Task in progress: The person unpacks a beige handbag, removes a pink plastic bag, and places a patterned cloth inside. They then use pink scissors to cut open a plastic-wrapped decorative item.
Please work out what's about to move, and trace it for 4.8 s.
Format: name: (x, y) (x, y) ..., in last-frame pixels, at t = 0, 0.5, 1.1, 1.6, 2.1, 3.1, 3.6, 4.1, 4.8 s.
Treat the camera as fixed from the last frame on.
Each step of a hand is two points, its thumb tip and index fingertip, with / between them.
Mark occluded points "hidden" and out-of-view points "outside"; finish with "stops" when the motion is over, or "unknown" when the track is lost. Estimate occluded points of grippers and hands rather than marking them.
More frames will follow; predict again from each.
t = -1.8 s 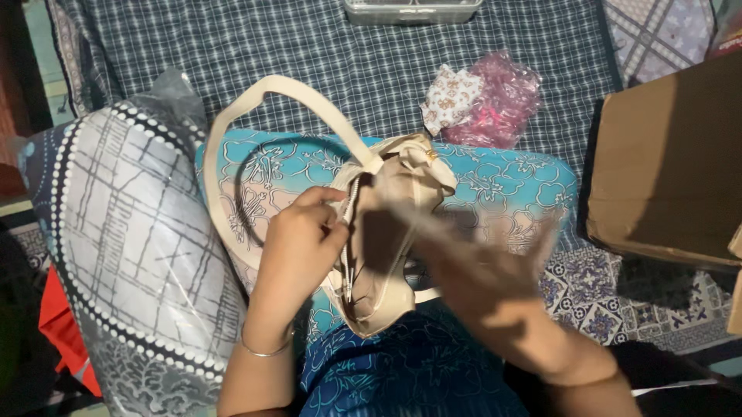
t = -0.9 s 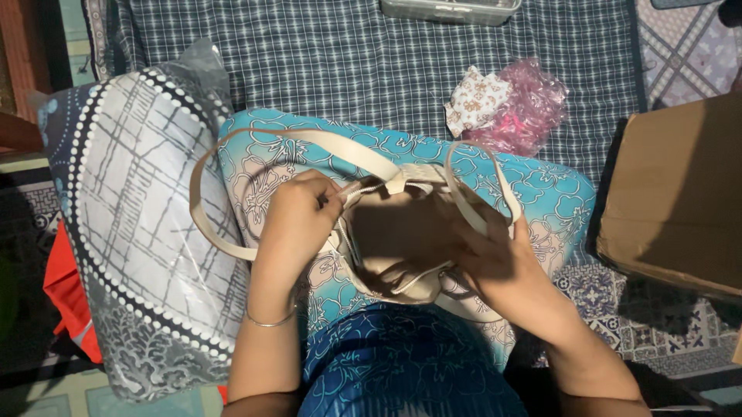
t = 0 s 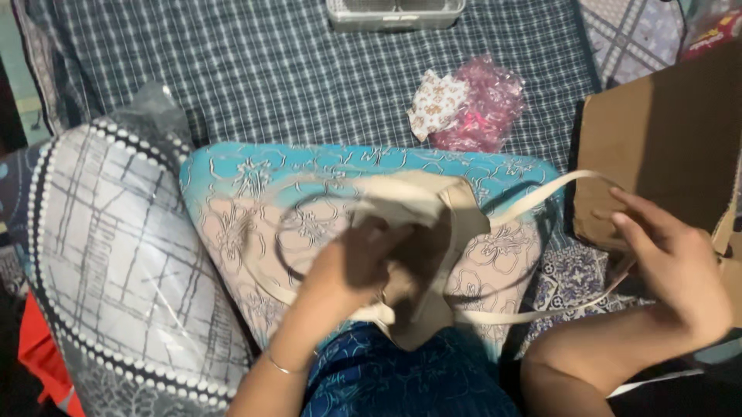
beige woven handbag: (417, 255) (422, 246) (424, 236) (422, 252) (419, 251) (413, 252) (414, 259) (416, 264) (419, 245)
pink plastic bag: (483, 107) (490, 104) (552, 81) (608, 142) (637, 170) (645, 182) outside outside outside
left hand: (385, 266)/(405, 232) (400, 278)/(417, 258) (395, 269)/(397, 252) (384, 269)/(400, 234) (399, 270)/(403, 225) (376, 271)/(401, 227) (381, 271)/(399, 234) (385, 281)/(403, 238) (389, 256)/(409, 215)
right hand: (625, 224)/(620, 197) (468, 115)/(486, 67) (563, 78)/(565, 70) (596, 130)/(598, 110) (579, 148)/(586, 126) (647, 155)/(668, 138) outside (702, 151)/(734, 145) (715, 108)/(727, 84)

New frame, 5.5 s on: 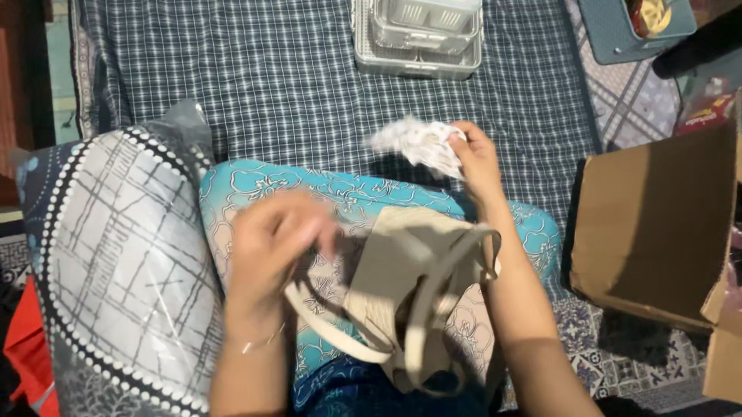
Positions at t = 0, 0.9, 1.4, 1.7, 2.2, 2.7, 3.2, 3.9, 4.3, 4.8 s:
beige woven handbag: (417, 284) (417, 284) (417, 284) (417, 284) (417, 284) (417, 284) (398, 281) (401, 288) (387, 282) (372, 287)
white cloth with brown pattern: (423, 145) (450, 167) (416, 142) (461, 126) (432, 121) (300, 173) (282, 182) stops
left hand: (323, 227)/(326, 231) (351, 180)/(353, 163) (367, 181)/(314, 101) (296, 146)/(297, 119) (267, 142)/(269, 136) (215, 202)/(198, 197) (314, 272)/(336, 255) (184, 238)/(135, 181) (158, 195)/(129, 145) (193, 202)/(137, 133)
right hand: (446, 136)/(443, 125) (516, 105)/(484, 102) (523, 112)/(480, 91) (604, 87)/(551, 57) (630, 87)/(587, 46) (502, 177)/(503, 141) (478, 237)/(469, 230) (490, 241)/(491, 210) (472, 240)/(464, 230) (392, 259)/(379, 238)

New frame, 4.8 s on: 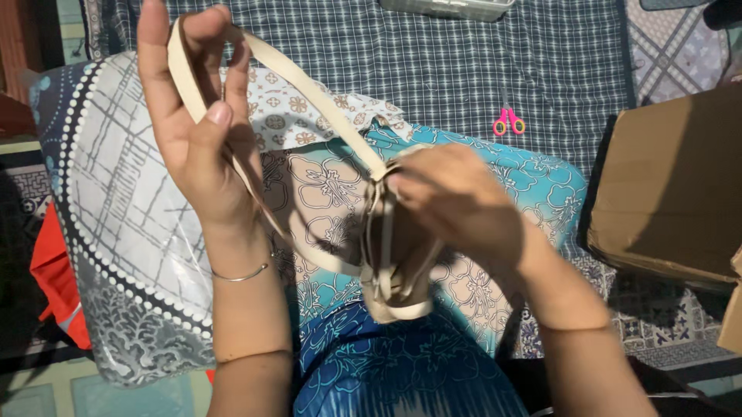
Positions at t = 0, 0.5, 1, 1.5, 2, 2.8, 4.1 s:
beige woven handbag: (400, 232) (424, 222) (403, 223) (405, 223) (424, 228) (497, 176) (478, 174)
left hand: (222, 108)/(157, 18) (406, 215)/(305, 83) (416, 246)/(419, 223) (436, 228)/(436, 216) (395, 221)/(389, 174) (491, 210)/(475, 169) (468, 195)/(458, 162)
right hand: (419, 207)/(409, 182) (432, 228)/(441, 182) (449, 195)/(438, 164) (436, 203)/(431, 168) (451, 209)/(456, 164) (512, 196)/(520, 170) (476, 205)/(486, 196)

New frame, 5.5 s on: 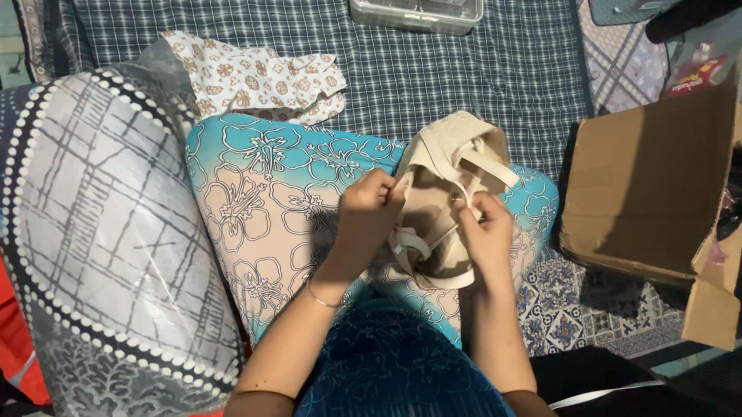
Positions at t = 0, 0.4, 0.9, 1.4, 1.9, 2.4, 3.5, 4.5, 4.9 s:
left hand: (402, 188)/(395, 189) (383, 183)/(377, 180) (419, 210)/(425, 189) (460, 217)/(422, 208) (426, 200)/(424, 203) (406, 202)/(407, 195) (437, 217)/(421, 203) (431, 207)/(431, 205) (423, 214)/(420, 184)
right hand: (459, 205)/(462, 206) (474, 210)/(482, 210) (475, 214)/(478, 213) (456, 232)/(456, 209) (467, 201)/(464, 200) (459, 208)/(451, 191) (465, 213)/(465, 202) (451, 208)/(453, 194) (453, 217)/(463, 202)

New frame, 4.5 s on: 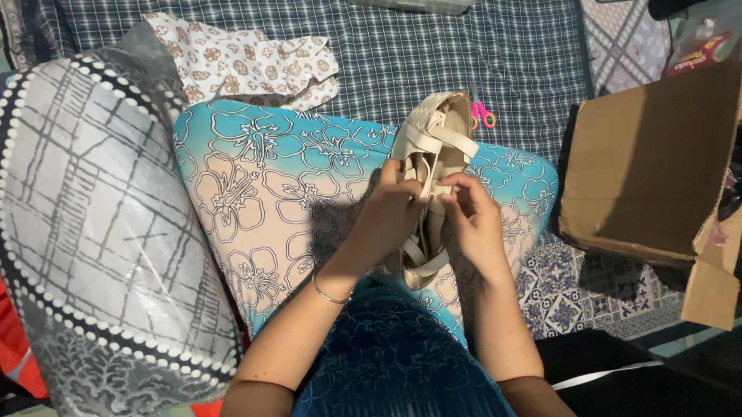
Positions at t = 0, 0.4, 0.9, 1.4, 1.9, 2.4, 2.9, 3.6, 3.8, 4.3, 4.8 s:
beige woven handbag: (432, 185) (437, 189) (437, 191) (444, 186) (444, 185) (439, 186) (448, 186) (470, 189) (471, 194) stops
left hand: (426, 198)/(425, 195) (418, 205)/(415, 174) (418, 200)/(409, 175) (427, 200)/(432, 193) (431, 204)/(429, 195) (427, 201)/(429, 177) (423, 195)/(433, 152) (420, 185)/(397, 140) (431, 195)/(409, 148) (428, 188)/(423, 162) (425, 188)/(412, 144)
right hand: (445, 199)/(447, 185) (447, 208)/(457, 193) (440, 211)/(446, 194) (440, 208)/(447, 198) (448, 203)/(449, 201) (451, 199)/(449, 187) (457, 197)/(477, 152) (482, 210)/(510, 155) (495, 220)/(518, 163) (499, 228)/(520, 168) (482, 227)/(495, 183)

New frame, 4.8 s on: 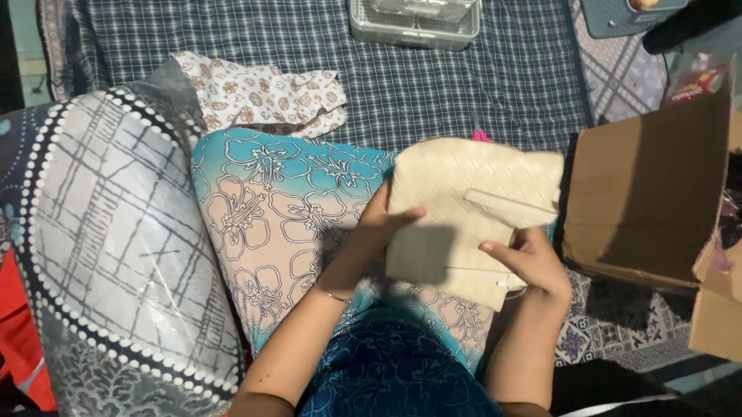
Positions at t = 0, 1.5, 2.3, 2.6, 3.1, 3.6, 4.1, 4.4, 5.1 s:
beige woven handbag: (470, 218) (484, 215) (554, 194) (561, 202) (545, 196) (544, 200) (541, 205) (510, 208) (544, 227)
white cloth with brown pattern: (262, 97) (275, 104) (387, 135) (366, 162) (336, 162) (346, 179) (346, 168) (339, 169) (364, 177)
left hand: (424, 210)/(412, 168) (254, 104)/(245, 83) (321, 2)/(335, 9) (295, 116)/(271, 63) (258, 122)/(262, 112) (257, 125)/(254, 125) (227, 124)/(192, 83) (381, 251)/(385, 217) (390, 224)/(378, 223)
right hand: (486, 247)/(497, 203) (496, 243)/(504, 210) (548, 235)/(583, 201) (559, 238)/(597, 204) (548, 237)/(585, 200) (545, 240)/(582, 205) (542, 242)/(576, 204) (516, 240)/(543, 204) (551, 262)/(580, 223)

